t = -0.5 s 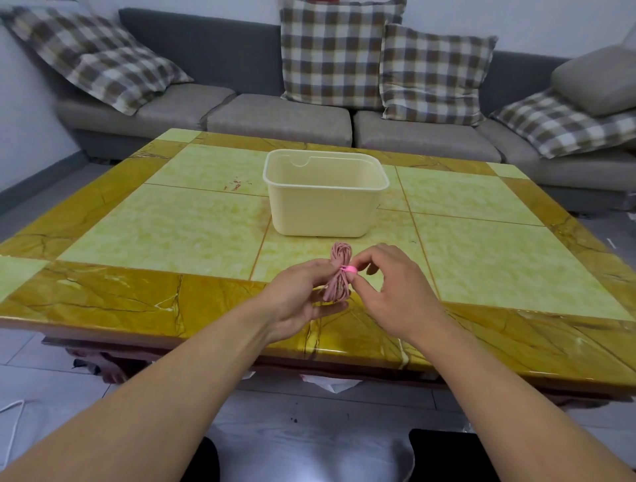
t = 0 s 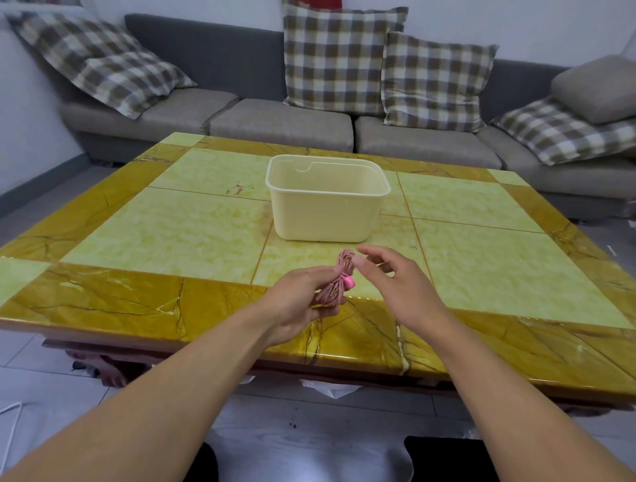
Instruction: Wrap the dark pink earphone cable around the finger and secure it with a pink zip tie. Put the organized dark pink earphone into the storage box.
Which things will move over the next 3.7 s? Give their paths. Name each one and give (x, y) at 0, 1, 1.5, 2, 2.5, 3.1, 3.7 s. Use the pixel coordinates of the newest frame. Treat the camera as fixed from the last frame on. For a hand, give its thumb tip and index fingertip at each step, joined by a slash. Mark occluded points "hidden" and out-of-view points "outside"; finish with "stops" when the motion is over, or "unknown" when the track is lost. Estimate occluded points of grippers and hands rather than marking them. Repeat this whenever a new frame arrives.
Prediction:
dark pink earphone bundle with pink tie: (339, 278) (350, 259) (383, 239) (380, 224) (353, 237) (367, 247) hidden
cream plastic storage box: (327, 199) (327, 199) (327, 199) (342, 199) (392, 251) (393, 245) (386, 235)
left hand: (340, 268)/(353, 278) (341, 265)/(339, 267) (307, 191)/(318, 220) (311, 232)/(324, 244) (344, 283)/(354, 296) (349, 269)/(373, 296) (356, 221)/(380, 246)
right hand: (357, 255)/(352, 249) (361, 239)/(351, 247) (385, 220)/(366, 232) (370, 224)/(363, 224) (359, 243)/(347, 230) (401, 231)/(386, 229) (434, 204)/(425, 197)

